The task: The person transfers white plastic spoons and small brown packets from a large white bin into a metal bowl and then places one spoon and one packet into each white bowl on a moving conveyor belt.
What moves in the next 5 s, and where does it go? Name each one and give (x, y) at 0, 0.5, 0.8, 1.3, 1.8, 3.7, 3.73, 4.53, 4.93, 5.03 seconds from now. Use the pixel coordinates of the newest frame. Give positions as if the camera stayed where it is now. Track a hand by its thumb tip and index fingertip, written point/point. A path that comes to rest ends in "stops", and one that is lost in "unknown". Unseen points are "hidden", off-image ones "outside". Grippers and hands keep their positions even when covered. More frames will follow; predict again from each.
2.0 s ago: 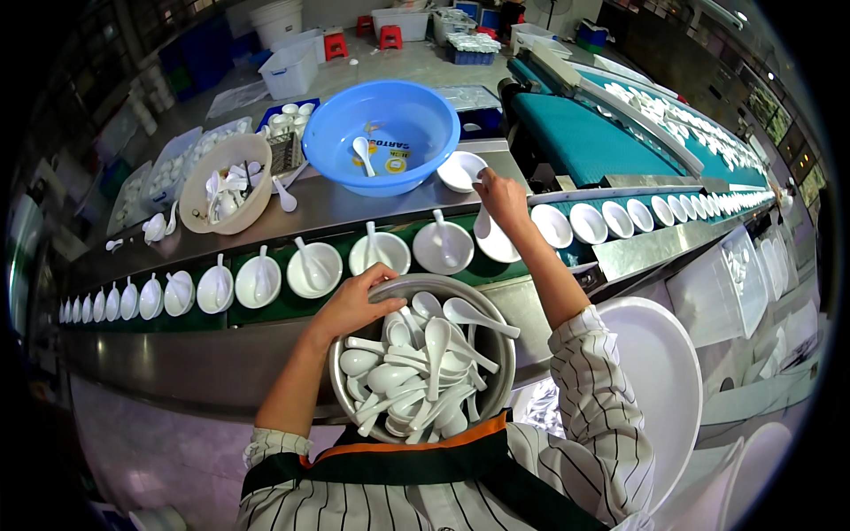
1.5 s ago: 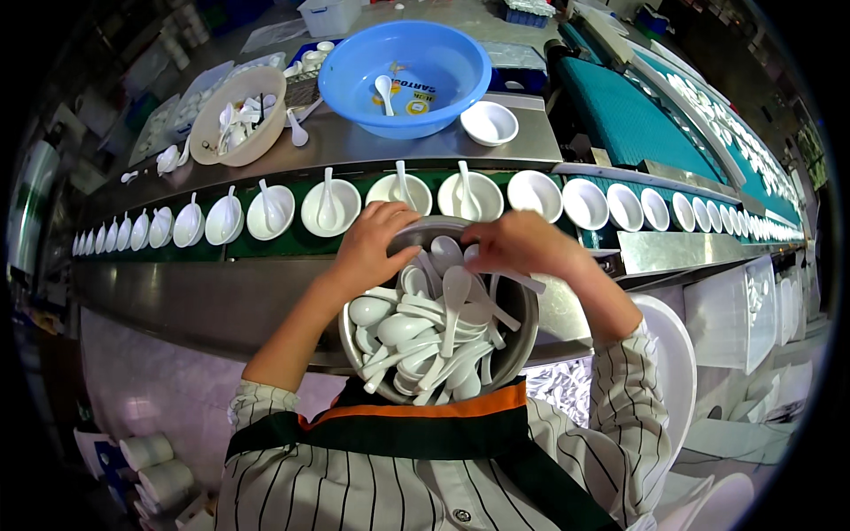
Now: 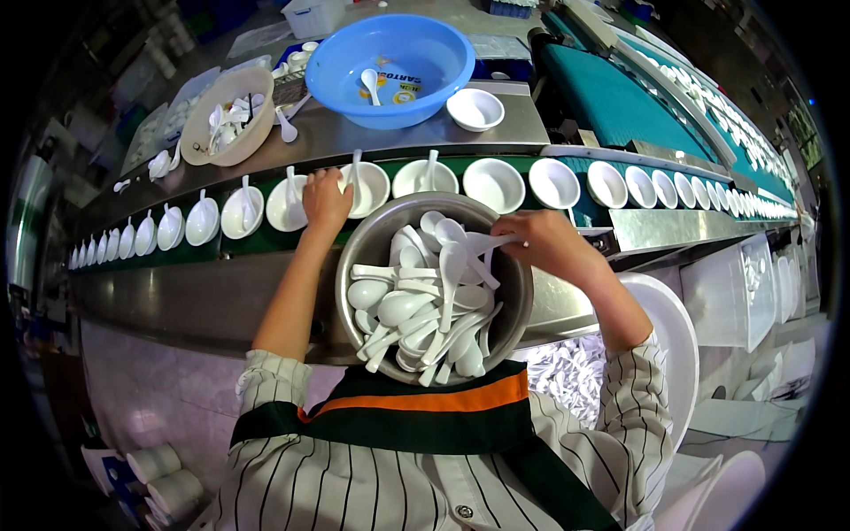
metal bowl of spoons: (434, 289) (443, 304) (442, 305) (445, 304) (447, 307) stops
white plastic spoon: (485, 243) (455, 182) (401, 187) (401, 187) (401, 187) hidden hidden hidden hidden hidden
bunch of white spoons: hidden hidden (461, 288) (463, 187) (488, 160) hidden hidden hidden hidden hidden
white plastic spoon: hidden hidden hidden hidden hidden hidden hidden (457, 281) (487, 157) (484, 178)
left hand: (349, 186)/(340, 181) (417, 237)/(421, 231) (413, 238)/(412, 235) (415, 233)/(417, 228) (418, 214)/(421, 222) (446, 283)/(450, 271) (447, 283)/(451, 273) (439, 219)/(434, 207) (393, 195)/(390, 198) (381, 195)/(378, 197)
right hand: (508, 253)/(498, 229) (466, 161)/(451, 154) (467, 299)/(437, 268) (473, 175)/(465, 168) (486, 133)/(486, 133) (515, 225)/(499, 198) (520, 198)/(507, 175) (476, 283)/(465, 262) (495, 158)/(484, 152) (485, 172)/(475, 171)

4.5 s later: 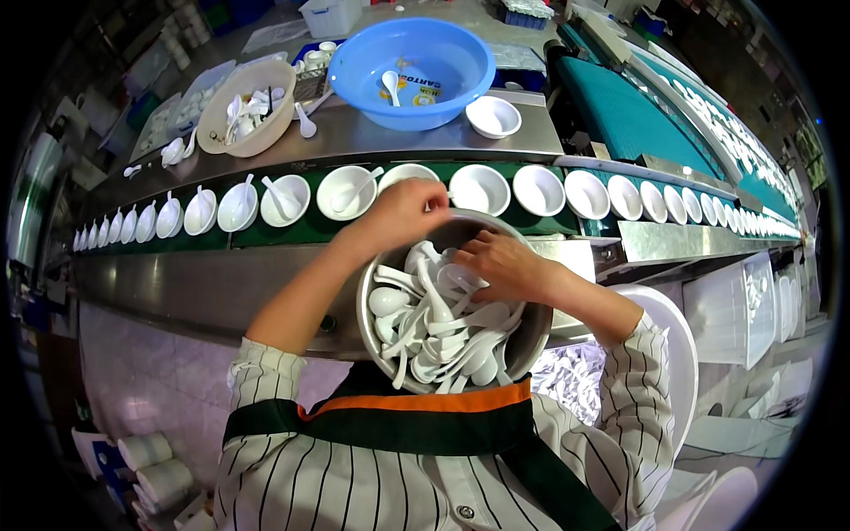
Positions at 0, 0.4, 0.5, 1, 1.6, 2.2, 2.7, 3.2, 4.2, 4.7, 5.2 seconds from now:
white plastic spoon: (458, 277) (492, 162) (490, 183) (439, 182) (439, 182) (439, 182) (439, 182) (439, 182) hidden hidden hidden
white plastic spoon: hidden hidden hidden hidden (287, 199) (358, 157) (429, 178) (385, 171) (273, 146) hidden hidden
bunch of white spoons: hidden hidden hidden hidden hidden hidden (437, 283) (469, 205) hidden hidden hidden
left hand: (444, 217)/(440, 207) (402, 194)/(399, 197) (391, 193)/(388, 196) (402, 292)/(402, 277) (285, 188)/(275, 182) (340, 143)/(331, 139) (423, 152)/(410, 145) (386, 146)/(372, 148) (284, 158)/(276, 160) (434, 272)/(432, 267) (225, 203)/(225, 200)
right hand: (476, 281)/(466, 259) (499, 164)/(490, 157) (490, 177)/(481, 176) (479, 271)/(468, 249) (448, 156)/(452, 153) (450, 284)/(441, 246) (445, 297)/(443, 286) (474, 170)/(475, 164) (555, 140)/(555, 121) (487, 263)/(483, 242) (512, 266)/(504, 255)

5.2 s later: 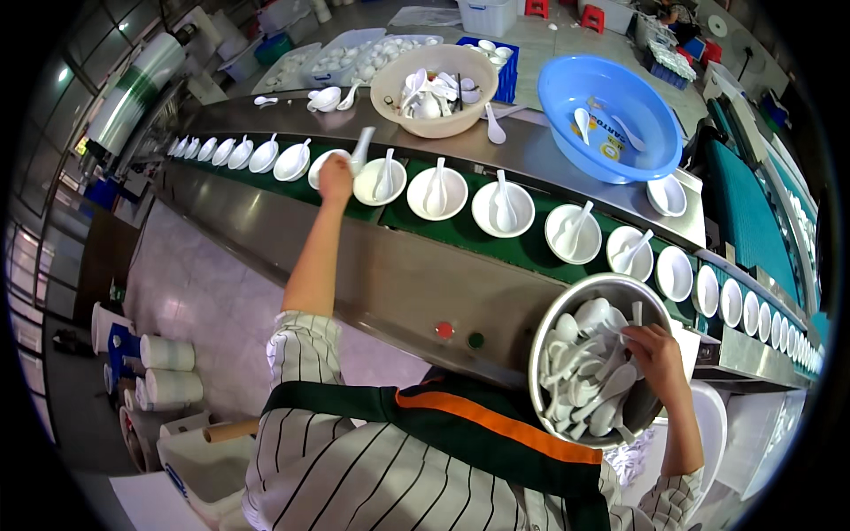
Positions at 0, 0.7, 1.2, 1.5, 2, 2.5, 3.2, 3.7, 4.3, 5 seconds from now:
white plastic spoon: hidden hidden (607, 294) (619, 229) (635, 231) (593, 227) hidden hidden hidden hidden
white plastic spoon: hidden hidden hidden hidden hidden hidden (549, 250) (516, 230) (535, 194) hidden
bunch of white spoons: hidden hidden hidden hidden hidden hidden hidden hidden (635, 322) (632, 226)
left hand: (347, 163)/(349, 160) (594, 302)/(603, 284) (594, 289)/(588, 282) (622, 228)/(618, 233) (635, 249)/(638, 234) (589, 310)/(609, 292) (550, 241)/(541, 239) (516, 224)/(513, 229) (550, 218)/(540, 204) (569, 321)/(577, 310)
right hand: (634, 345)/(631, 332) (671, 252)/(670, 221) (631, 331)/(622, 307) (653, 308)/(647, 297) (668, 298)/(668, 287) (650, 326)/(655, 318) (651, 245)/(645, 239) (563, 169)/(556, 157) (631, 332)/(631, 319) (626, 203)/(630, 203)

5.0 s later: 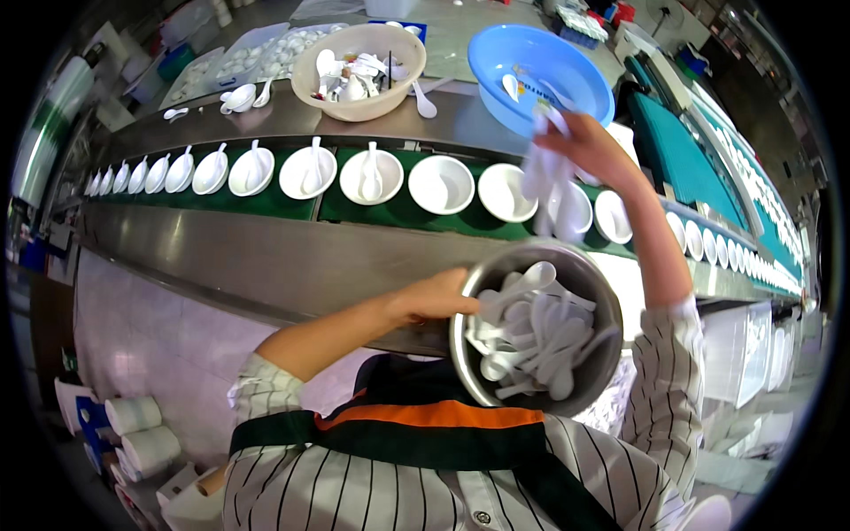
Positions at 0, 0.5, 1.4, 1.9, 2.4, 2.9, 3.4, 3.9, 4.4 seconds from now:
metal bowl of spoons: (535, 328) (489, 313) (464, 302) stops
bunch of white spoons: (550, 173) (470, 180) (519, 188) hidden hidden hidden hidden hidden hidden
bunch of white spoons: hidden hidden (481, 294) (513, 181) (507, 174) hidden hidden hidden hidden
bunch of white spoons: hidden hidden hidden (499, 282) (559, 249) (611, 196) hidden hidden hidden
bunch of white spoons: hidden hidden hidden hidden hidden hidden (518, 269) (529, 179) (492, 155)
bunch of white spoons: hidden hidden hidden hidden hidden hidden (543, 279) (594, 203) (586, 182)
left hand: (483, 310)/(492, 290) (428, 297)/(436, 273) (466, 318)/(473, 311) (534, 175)/(533, 178) (517, 150)/(513, 155) (541, 181)/(536, 169) (514, 280)/(515, 258) (523, 200)/(520, 183) (491, 168)/(483, 152)
right hand: (537, 143)/(542, 143) (456, 150)/(464, 152) (519, 168)/(526, 163) (507, 295)/(500, 267) (568, 242)/(568, 226) (608, 193)/(608, 195) (550, 293)/(548, 256) (603, 227)/(606, 220) (585, 201)/(591, 200)

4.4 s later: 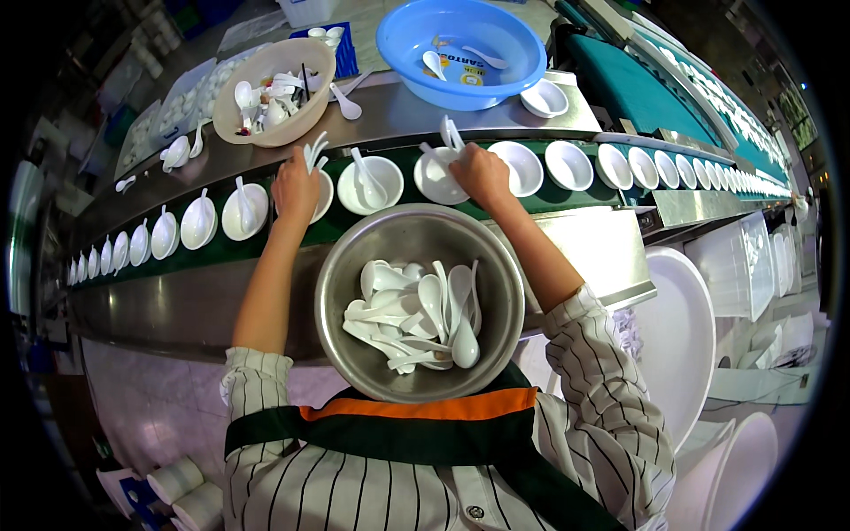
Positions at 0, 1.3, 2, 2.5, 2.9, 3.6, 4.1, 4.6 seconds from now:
bunch of white spoons: (313, 154) (486, 171) hidden hidden hidden hidden hidden hidden
bunch of white spoons: (453, 138) (561, 153) hidden hidden hidden hidden hidden hidden
bunch of white spoons: hidden hidden hidden (548, 272) (634, 177) (601, 154) (603, 149) (611, 145)
bunch of white spoons: hidden hidden hidden hidden (572, 289) (631, 271) (527, 162) (446, 147)
left hand: (316, 170)/(301, 155) (494, 178)/(494, 165) (332, 202)/(323, 201) (518, 287)/(533, 262) (552, 291)/(556, 282) (638, 278)/(633, 275) (531, 153)/(526, 148) (452, 117)/(447, 135)
right hand: (458, 165)/(471, 160) (573, 141)/(572, 139) (567, 155)/(567, 120) (568, 286)/(558, 280) (625, 180)/(616, 176) (597, 155)/(604, 158) (595, 161)/(596, 148) (605, 154)/(603, 146)

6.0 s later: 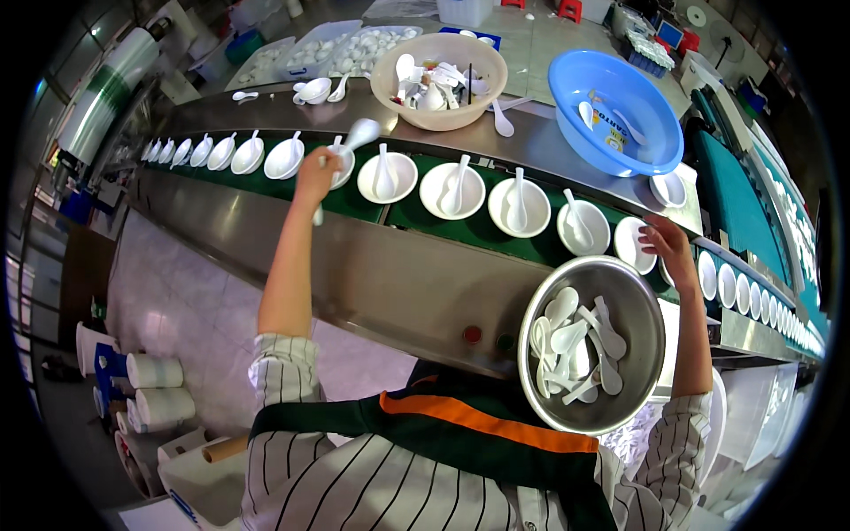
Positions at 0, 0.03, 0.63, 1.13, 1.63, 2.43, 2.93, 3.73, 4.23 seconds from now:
metal bowl of spoons: (591, 345) (591, 345) (591, 345) (591, 345) (591, 345) (591, 345) (641, 352) (632, 348) (632, 348)
bunch of white spoons: (345, 146) (359, 150) (540, 207) (535, 202) (598, 219) hidden hidden hidden hidden
bunch of white spoons: hidden hidden hidden hidden (618, 321) (641, 229) (660, 217) hidden hidden
left hand: (339, 160)/(336, 161) (349, 160)/(347, 162) (559, 207)/(552, 212) (543, 188)/(528, 194) (621, 170)/(622, 189) (603, 236)/(601, 225) (631, 277)/(618, 277) (620, 345)/(616, 345) (649, 369)/(660, 359)
right hand: (651, 229)/(646, 218) (648, 227)/(644, 215) (599, 221)/(596, 189) (619, 226)/(620, 214) (629, 343)/(636, 336) (638, 242)/(642, 237) (655, 228)/(660, 230) (640, 311)/(639, 303) (673, 340)/(666, 332)

